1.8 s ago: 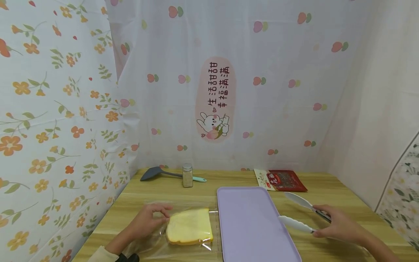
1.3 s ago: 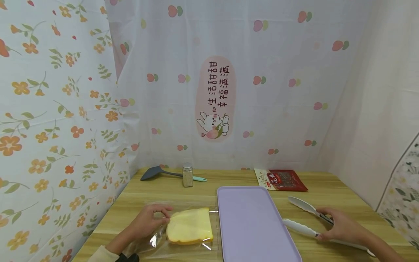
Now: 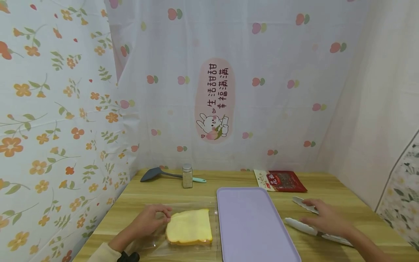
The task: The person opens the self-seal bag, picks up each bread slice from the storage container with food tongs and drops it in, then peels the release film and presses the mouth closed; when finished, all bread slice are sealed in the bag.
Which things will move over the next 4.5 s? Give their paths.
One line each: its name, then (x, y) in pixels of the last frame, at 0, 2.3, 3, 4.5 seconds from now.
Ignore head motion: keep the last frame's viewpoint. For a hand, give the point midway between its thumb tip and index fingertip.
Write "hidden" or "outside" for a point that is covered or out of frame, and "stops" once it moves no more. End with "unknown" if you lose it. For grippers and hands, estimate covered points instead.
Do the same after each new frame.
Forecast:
clear self-seal bag with bread slices: (182, 229) (186, 230) (192, 224) (225, 195)
left hand: (173, 221) (199, 207) (184, 197) (202, 177)

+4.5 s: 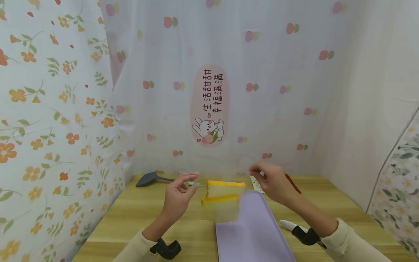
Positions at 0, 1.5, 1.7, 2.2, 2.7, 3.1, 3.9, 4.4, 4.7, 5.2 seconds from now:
clear self-seal bag with bread slices: (221, 199) (222, 202) (221, 203) (218, 206) (216, 203) (214, 206) (214, 209) (215, 210) stops
left hand: (198, 180) (196, 180) (195, 180) (197, 173) (204, 169) (207, 168) (206, 170) stops
right hand: (254, 175) (258, 176) (257, 177) (252, 177) (238, 165) (207, 167) (206, 167) (208, 168) stops

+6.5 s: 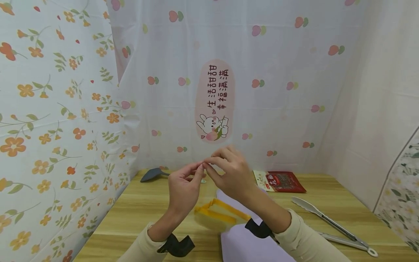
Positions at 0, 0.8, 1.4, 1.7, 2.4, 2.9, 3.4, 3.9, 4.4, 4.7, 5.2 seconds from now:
clear self-seal bag with bread slices: (219, 207) (219, 208) (219, 209) (219, 209) (218, 211) (218, 210) (218, 208) (214, 205) (208, 205) (197, 205) (193, 204)
thin clear release film strip: hidden hidden hidden hidden hidden hidden (213, 162) (245, 150) (279, 161) (290, 181) hidden
left hand: (207, 164) (209, 167) (210, 168) (209, 167) (210, 170) (209, 170) (206, 167) (195, 163) (188, 159) stops
right hand: (206, 165) (208, 167) (211, 165) (210, 167) (211, 168) (212, 165) (222, 155) (261, 142) (305, 154) (315, 170) (316, 180)

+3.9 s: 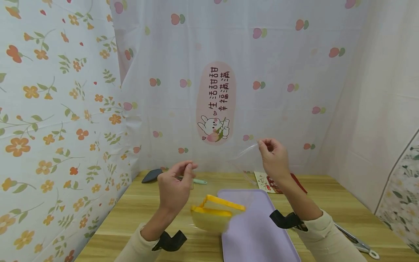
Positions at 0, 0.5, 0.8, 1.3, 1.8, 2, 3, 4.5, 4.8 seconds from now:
clear self-seal bag with bread slices: (215, 206) (209, 206) (198, 206) (194, 205) (200, 207) (200, 207) (194, 211) (208, 204) (208, 203)
thin clear release film strip: (246, 151) (280, 163) (291, 182) hidden hidden hidden hidden hidden hidden
left hand: (196, 164) (190, 160) (187, 160) (187, 161) (191, 159) (190, 160) (175, 171) (177, 195) (175, 184)
right hand: (262, 144) (306, 156) (316, 171) (317, 182) (259, 192) (242, 200) (225, 197) (233, 170) (240, 170)

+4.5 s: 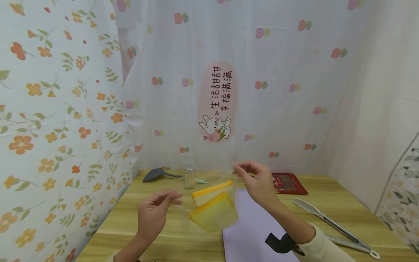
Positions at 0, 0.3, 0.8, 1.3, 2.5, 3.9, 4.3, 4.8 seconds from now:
clear self-seal bag with bread slices: (211, 204) (211, 203) (213, 214) (212, 212) (219, 225) (220, 219) (219, 212) (211, 214)
left hand: (179, 194) (178, 183) (179, 184) (177, 186) (181, 201) (185, 197) (187, 191) (192, 178)
right hand: (236, 169) (243, 170) (246, 176) (247, 178) (260, 186) (253, 186) (254, 187) (246, 189)

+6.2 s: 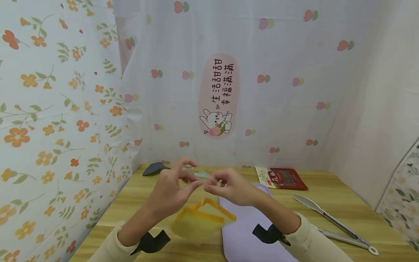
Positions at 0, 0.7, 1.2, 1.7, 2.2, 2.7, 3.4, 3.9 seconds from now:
clear self-seal bag with bread slices: (201, 215) (199, 220) (206, 221) (211, 210) (207, 202) (206, 186) (195, 211) (192, 218)
left hand: (201, 176) (195, 184) (187, 189) (182, 192) (178, 182) (179, 181) (172, 189) (171, 195)
right hand: (209, 192) (235, 205) (247, 201) (254, 186) (240, 179) (237, 169) (222, 185) (215, 193)

